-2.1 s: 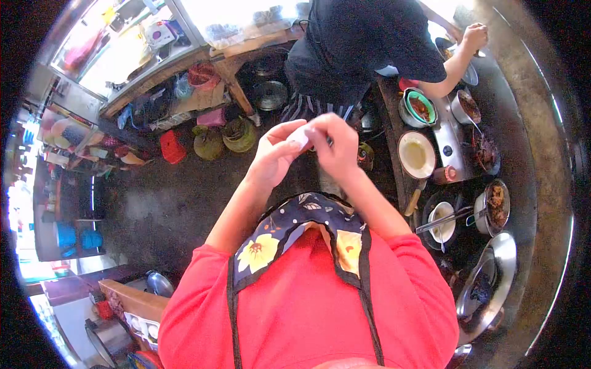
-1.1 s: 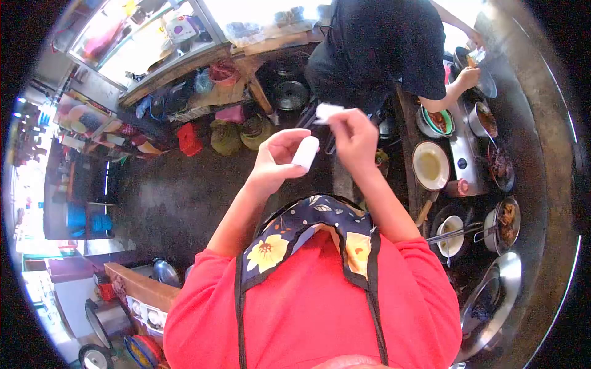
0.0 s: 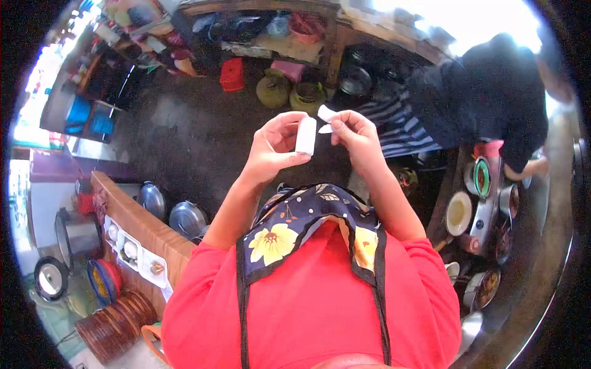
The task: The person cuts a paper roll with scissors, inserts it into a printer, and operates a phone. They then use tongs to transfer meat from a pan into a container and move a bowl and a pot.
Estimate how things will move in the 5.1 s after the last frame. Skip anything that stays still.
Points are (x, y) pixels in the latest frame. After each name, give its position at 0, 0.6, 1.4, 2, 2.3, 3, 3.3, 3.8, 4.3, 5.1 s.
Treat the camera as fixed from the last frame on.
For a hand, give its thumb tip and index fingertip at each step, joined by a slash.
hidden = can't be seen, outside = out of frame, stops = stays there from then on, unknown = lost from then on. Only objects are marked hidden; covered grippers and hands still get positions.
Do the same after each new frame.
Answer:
white paper roll: (306, 136) (176, 112) (162, 45) (133, 57) (108, 74) (90, 71) (85, 86) (78, 80) (90, 72) (76, 59)
torn white paper scrap: (327, 116) hidden hidden hidden (124, 69) (121, 62) (116, 72) hidden hidden hidden
left hand: (310, 158)/(307, 117) (176, 117)/(168, 110) (157, 47)/(155, 48) (131, 60)/(131, 54) (106, 76)/(107, 73) (89, 72)/(90, 71) (84, 86)/(85, 86) (78, 79)/(79, 79) (89, 71)/(90, 72) (75, 60)/(76, 59)
right hand: (332, 123)/(330, 123) (179, 107)/(183, 108) (163, 46)/(165, 50) (133, 54)/(136, 58) (126, 67)/(127, 69) (123, 61)/(123, 61) (117, 72)/(117, 72) (120, 61)/(120, 62) (128, 52)/(129, 50) (91, 21)/(94, 18)

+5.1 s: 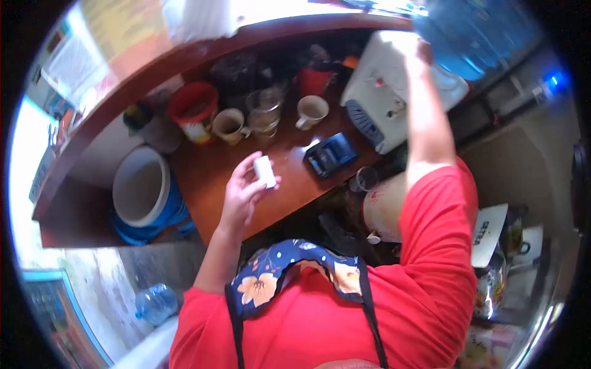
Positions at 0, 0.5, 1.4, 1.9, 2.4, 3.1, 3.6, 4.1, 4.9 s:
white paper roll: (264, 172) (239, 148) (242, 160) (245, 164) (244, 159) (243, 168) (252, 170) (244, 168) (254, 189)
teal-handled scissors: hidden (415, 46) (262, 185) (267, 186) (268, 184) (268, 190) (270, 185) (268, 188) (258, 185)
left hand: (265, 183)/(259, 154) (237, 153)/(235, 133) (231, 157)/(239, 142) (240, 166)/(243, 146) (238, 161)/(238, 140) (241, 175)/(240, 148) (254, 177)/(248, 152) (244, 173)/(238, 150) (258, 195)/(257, 175)
right hand: (401, 39)/(409, 43) (416, 44)/(422, 47) (284, 193)/(260, 197) (292, 193)/(259, 200) (294, 193)/(262, 197) (294, 196)/(262, 204) (295, 194)/(264, 196) (294, 193)/(263, 203) (265, 193)/(265, 178)

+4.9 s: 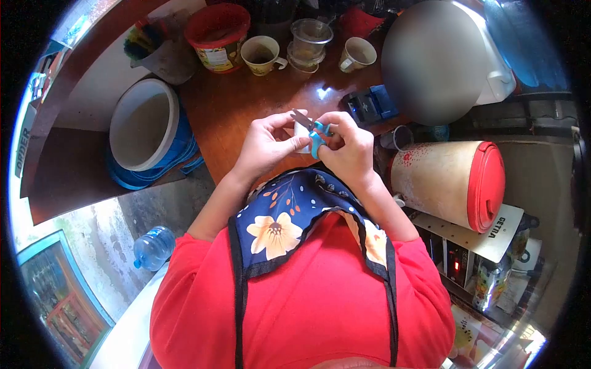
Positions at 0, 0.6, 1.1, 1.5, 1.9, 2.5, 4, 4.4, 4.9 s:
white paper roll: (302, 132) (297, 153) (283, 126) (285, 129) (280, 133) (285, 132) (282, 135) (283, 137) (289, 146)
teal-handled scissors: (311, 128) (349, 113) (308, 154) (310, 150) (313, 154) (310, 151) (302, 119) stops
left hand: (308, 140)/(306, 115) (297, 151)/(306, 134) (277, 128)/(281, 102) (281, 132)/(282, 107) (275, 134)/(278, 112) (281, 135)/(279, 110) (284, 136)/(280, 123) (279, 138)/(281, 125) (293, 149)/(288, 133)
right hand: (317, 139)/(323, 121) (331, 121)/(345, 108) (348, 160)/(298, 179) (353, 149)/(301, 174) (353, 158)/(303, 174) (357, 146)/(305, 175) (293, 132)/(294, 129) (298, 130)/(299, 127) (298, 140)/(300, 134)

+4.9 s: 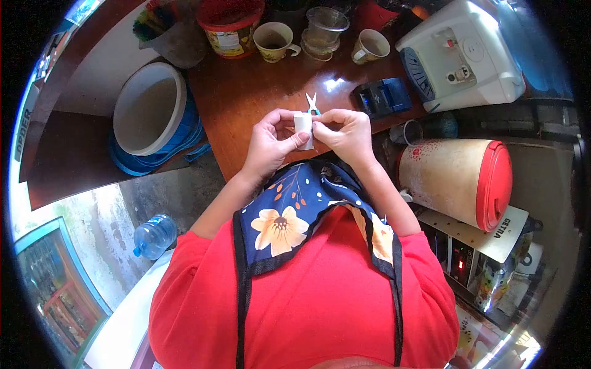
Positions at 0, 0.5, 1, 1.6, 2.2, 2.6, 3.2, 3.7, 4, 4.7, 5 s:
white paper roll: (303, 130) (300, 131) (298, 138) (310, 131) (309, 143) (307, 158) (313, 174) stops
left hand: (307, 133)/(302, 117) (306, 139)/(299, 121) (299, 137)/(298, 125) (303, 138)/(302, 125) (305, 139)/(302, 135) (302, 156)/(301, 153) (307, 173)/(305, 172) (306, 171)/(307, 166) (306, 170)/(303, 168) (308, 163)/(310, 156) (306, 164)/(309, 159)
right hand: (313, 125)/(314, 119) (312, 133)/(314, 131) (310, 133)/(311, 133) (310, 134)/(313, 116) (311, 141)/(310, 124) (311, 157)/(306, 141) (313, 173)/(309, 161) (312, 172)/(310, 156) (313, 173)/(312, 157) (312, 170)/(314, 154) (311, 172)/(314, 161)

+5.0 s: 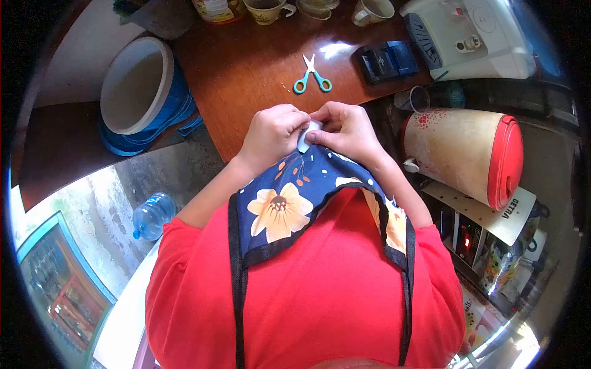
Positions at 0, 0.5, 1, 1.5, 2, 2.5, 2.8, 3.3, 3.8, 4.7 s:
white paper roll: (309, 136) (310, 133) (312, 136) (312, 136) (308, 138) (309, 136) (307, 137) (312, 129) (308, 130) (320, 113)
left hand: (304, 126)/(306, 120) (303, 121)/(305, 116) (308, 130)/(308, 125) (306, 127)/(308, 124) (304, 129)/(307, 124) (303, 115)/(301, 118) (303, 123)/(305, 118) (305, 120)/(309, 119) (305, 118)/(307, 113) (319, 101)/(319, 98)
right hand: (310, 135)/(313, 122) (311, 134)/(313, 122) (311, 136)/(315, 124) (312, 139)/(315, 128) (309, 140)/(312, 125) (310, 139)/(313, 123) (308, 139)/(315, 123) (309, 138)/(323, 127) (311, 134)/(325, 119) (320, 110)/(327, 92)

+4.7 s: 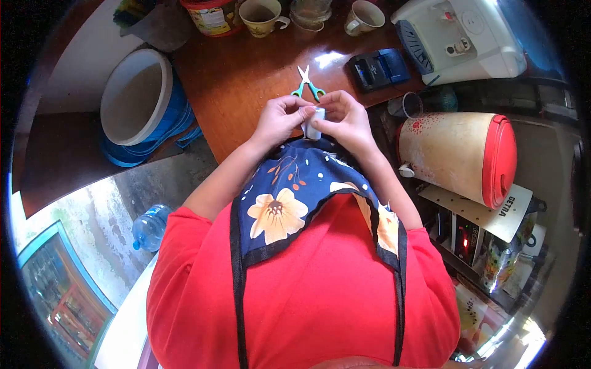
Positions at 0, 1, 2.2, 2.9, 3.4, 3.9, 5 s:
white paper roll: (315, 123) (334, 106) (378, 94) (347, 80) (375, 62) (395, 62) (389, 66)
small black and blue receipt printer: (378, 70) (378, 70) (378, 70) (378, 70) (392, 69) (396, 66) (390, 65)
crumpled white paper strip: hidden (298, 115) hidden (286, 79) stops
left hand: (313, 111)/(314, 108) (300, 106)/(299, 100) (316, 77)/(311, 54) (352, 78)/(352, 77) (379, 63)/(378, 60) (392, 64)/(388, 54) (383, 58)/(382, 54)
right hand: (315, 120)/(321, 103) (325, 107)/(330, 95) (371, 90)/(383, 84) (390, 62)/(410, 50) (409, 61)/(411, 55) (407, 61)/(411, 55) (398, 64)/(408, 52)

